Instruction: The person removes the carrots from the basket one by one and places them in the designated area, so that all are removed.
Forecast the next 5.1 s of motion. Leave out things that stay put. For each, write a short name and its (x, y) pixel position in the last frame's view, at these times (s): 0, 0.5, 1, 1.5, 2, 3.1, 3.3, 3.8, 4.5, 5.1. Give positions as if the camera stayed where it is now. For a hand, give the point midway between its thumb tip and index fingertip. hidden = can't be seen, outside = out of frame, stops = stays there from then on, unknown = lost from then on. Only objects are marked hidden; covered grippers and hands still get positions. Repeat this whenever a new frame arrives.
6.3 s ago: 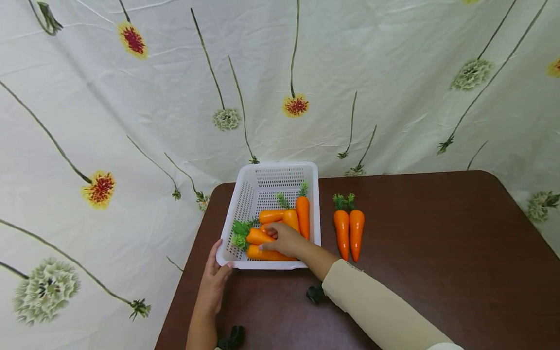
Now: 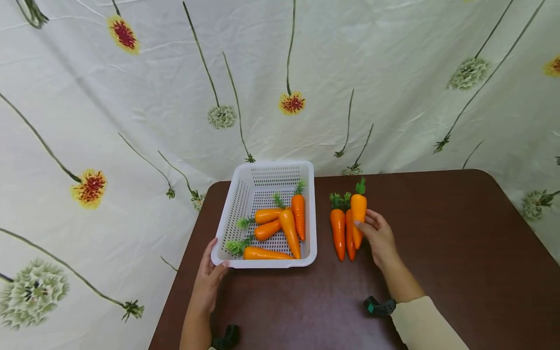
orange toy carrot with broad leaves: (358, 217) (368, 222) (369, 227) (367, 229) stops
right hand: (349, 214) (359, 219) (360, 224) (362, 224) (362, 226) (365, 223) (363, 221) (350, 219) (328, 218) (312, 218)

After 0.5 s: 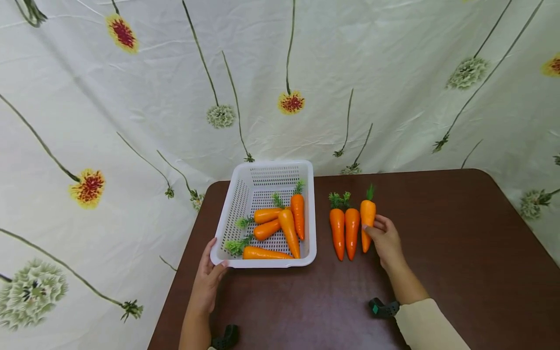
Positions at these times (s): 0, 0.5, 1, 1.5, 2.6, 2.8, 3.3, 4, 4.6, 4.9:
right hand: (358, 218) (360, 223) (361, 224) (361, 225) (365, 223) (362, 221) (349, 218) (328, 217) (312, 217) (305, 217)

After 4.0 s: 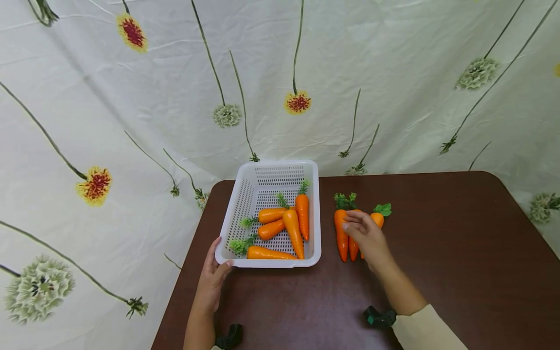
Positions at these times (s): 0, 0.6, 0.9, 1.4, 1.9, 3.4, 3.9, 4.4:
right hand: (333, 218) (317, 218) (310, 217) (292, 221) (278, 224) (253, 241) (250, 246) (250, 249)

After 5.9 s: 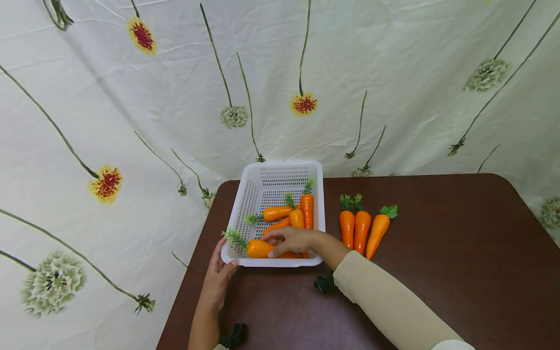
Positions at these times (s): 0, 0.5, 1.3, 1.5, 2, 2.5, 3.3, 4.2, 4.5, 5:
orange toy carrot with feathery leaves: (270, 251) (269, 243) (276, 228) (278, 227) (290, 220) (307, 220) (338, 224) (377, 227) (390, 229) (397, 236)
right hand: (252, 247) (253, 238) (262, 219) (265, 216) (279, 210) (297, 210) (330, 214) (368, 218) (381, 221) (389, 228)

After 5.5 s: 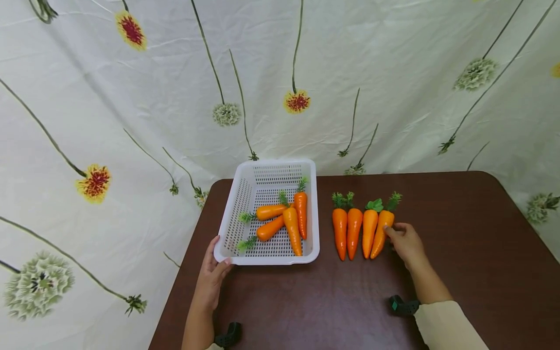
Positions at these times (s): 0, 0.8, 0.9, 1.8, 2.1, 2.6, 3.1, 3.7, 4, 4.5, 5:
right hand: (379, 225) (377, 228) (378, 228) (378, 232) (376, 233) (375, 233) (372, 223) (355, 216) (345, 216) (331, 215) (316, 215)

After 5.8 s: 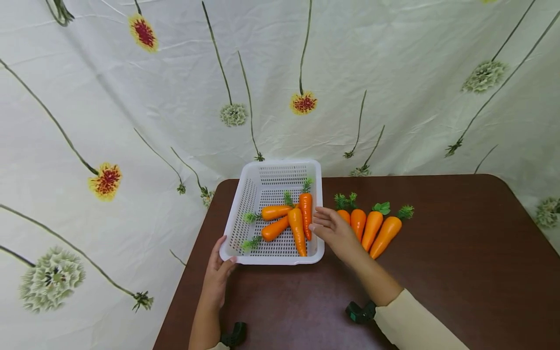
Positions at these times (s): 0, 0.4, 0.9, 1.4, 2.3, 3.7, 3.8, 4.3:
orange toy carrot with small sprig: (297, 229) (297, 229) (297, 229) (297, 229) (296, 231) (280, 245) (277, 248) (275, 250)
right hand: (302, 215) (292, 215) (283, 212) (277, 210) (272, 208) (256, 230) (254, 234) (254, 244)

